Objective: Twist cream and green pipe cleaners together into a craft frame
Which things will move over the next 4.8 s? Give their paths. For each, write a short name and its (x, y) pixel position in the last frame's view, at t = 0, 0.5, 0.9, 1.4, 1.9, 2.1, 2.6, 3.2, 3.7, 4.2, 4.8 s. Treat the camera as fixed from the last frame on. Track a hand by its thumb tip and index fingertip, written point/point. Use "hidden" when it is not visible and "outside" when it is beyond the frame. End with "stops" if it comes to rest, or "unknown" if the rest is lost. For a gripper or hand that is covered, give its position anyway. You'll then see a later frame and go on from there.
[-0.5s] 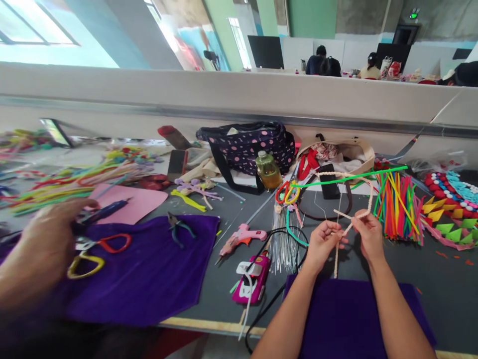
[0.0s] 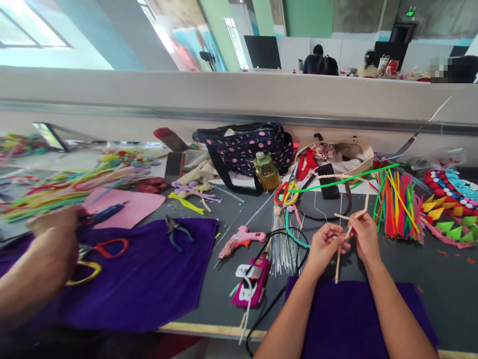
left hand: (348, 237)/(342, 233) (350, 239)/(344, 235) (347, 235)/(343, 232) (342, 233)/(340, 229) (335, 235)/(337, 232) (336, 237)/(337, 231) (338, 234)/(336, 230) (340, 234)/(339, 230) (341, 233)/(338, 228) (344, 238)/(342, 233) (344, 233)/(340, 229)
right hand: (350, 218)/(354, 220) (354, 223)/(357, 222) (354, 221)/(352, 220) (353, 220)/(348, 218) (350, 226)/(346, 224) (351, 226)/(347, 225) (353, 226)/(350, 226) (353, 219)/(353, 222) (355, 224)/(354, 221) (354, 229)/(356, 224) (353, 220)/(357, 218)

